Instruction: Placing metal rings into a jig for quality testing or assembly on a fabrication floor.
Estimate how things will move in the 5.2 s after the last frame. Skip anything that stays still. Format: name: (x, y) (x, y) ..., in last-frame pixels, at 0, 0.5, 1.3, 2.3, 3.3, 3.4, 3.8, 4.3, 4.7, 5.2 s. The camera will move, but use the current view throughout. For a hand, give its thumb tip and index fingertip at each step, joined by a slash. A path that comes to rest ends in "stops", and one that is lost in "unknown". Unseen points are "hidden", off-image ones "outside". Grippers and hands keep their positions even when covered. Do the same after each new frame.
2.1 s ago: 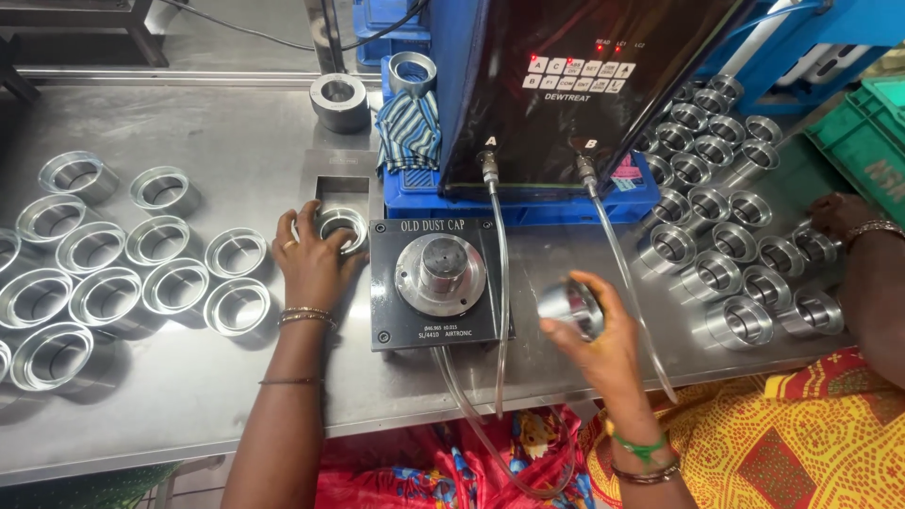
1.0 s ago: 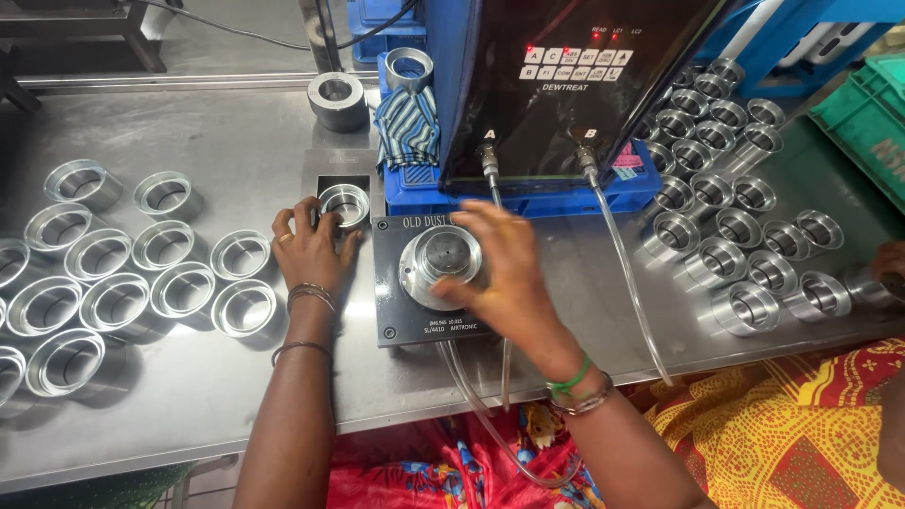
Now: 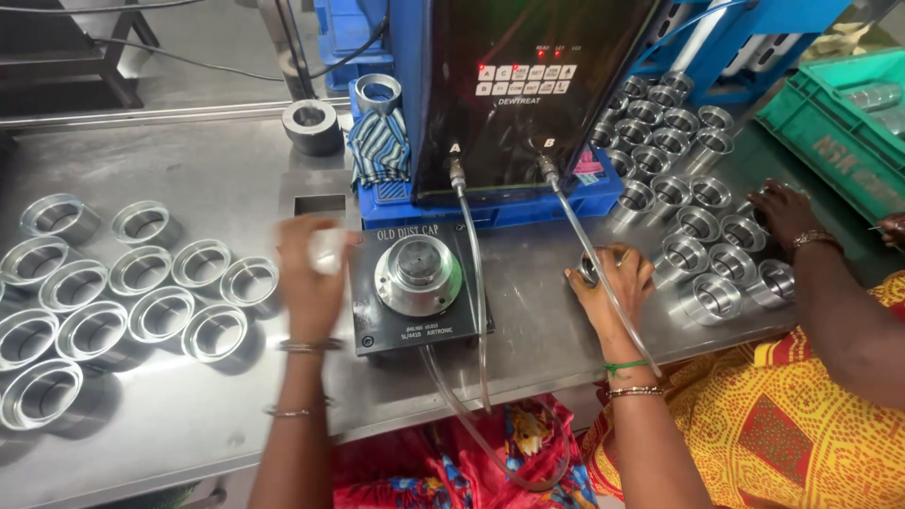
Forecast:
shiny metal ring: (417, 262) (417, 262) (327, 216) (312, 242) (310, 220) (309, 223) (313, 250) (273, 294) (213, 284) (213, 284)
shiny metal ring: (597, 266) (597, 266) (589, 269) (423, 270) (413, 265) stops
shiny metal ring: (714, 297) (714, 297) (714, 297) (714, 297) (656, 323) (625, 318) (557, 307) (564, 303) stops
left hand: (356, 241)/(331, 224) (418, 304)/(385, 237) (375, 228)/(324, 194) (335, 263)/(320, 251) (325, 250)/(311, 241) (333, 250)/(309, 243) (340, 266)/(310, 260) (307, 310)/(270, 298) (264, 277)/(230, 271) (436, 309)/(424, 238)
right hand: (569, 277)/(591, 257) (566, 278)/(598, 254) (556, 284)/(597, 254) (384, 302)/(401, 236) (579, 311)/(616, 288) (564, 313)/(593, 290) (537, 315)/(556, 288) (536, 316)/(570, 278) stops

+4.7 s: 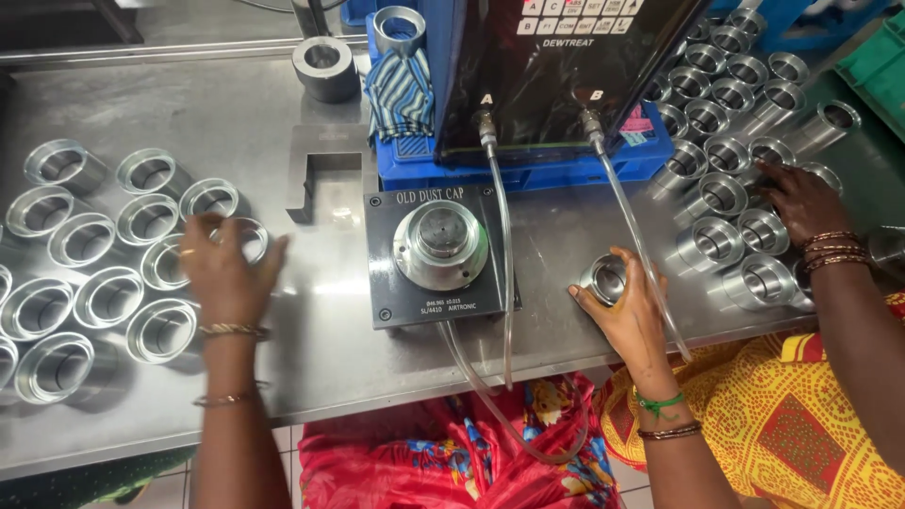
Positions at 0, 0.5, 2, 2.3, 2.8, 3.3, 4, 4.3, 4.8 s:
shiny metal ring: (443, 230) (446, 236) (337, 203) (336, 201) (300, 278) (243, 281) (185, 292) (152, 298) (152, 298)
shiny metal ring: (609, 279) (608, 278) (446, 228) (435, 237) (447, 234) (447, 234) (447, 234) (456, 235) (454, 239)
shiny metal ring: (713, 243) (713, 243) (713, 243) (713, 243) (713, 243) (713, 243) (679, 264) (672, 266) (658, 271)
left hand: (285, 239)/(250, 232) (472, 283)/(461, 204) (361, 235)/(348, 215) (363, 232)/(344, 209) (338, 285)/(300, 272) (274, 276)/(257, 252) (223, 258)/(194, 244) (499, 278)/(456, 195) (487, 287)/(461, 199)
right hand: (572, 290)/(615, 249) (572, 291)/(614, 250) (409, 265)/(423, 194) (401, 284)/(415, 205) (620, 283)/(651, 259) (629, 281)/(661, 257) (634, 279)/(670, 256) (634, 282)/(679, 252) (625, 286)/(685, 252)

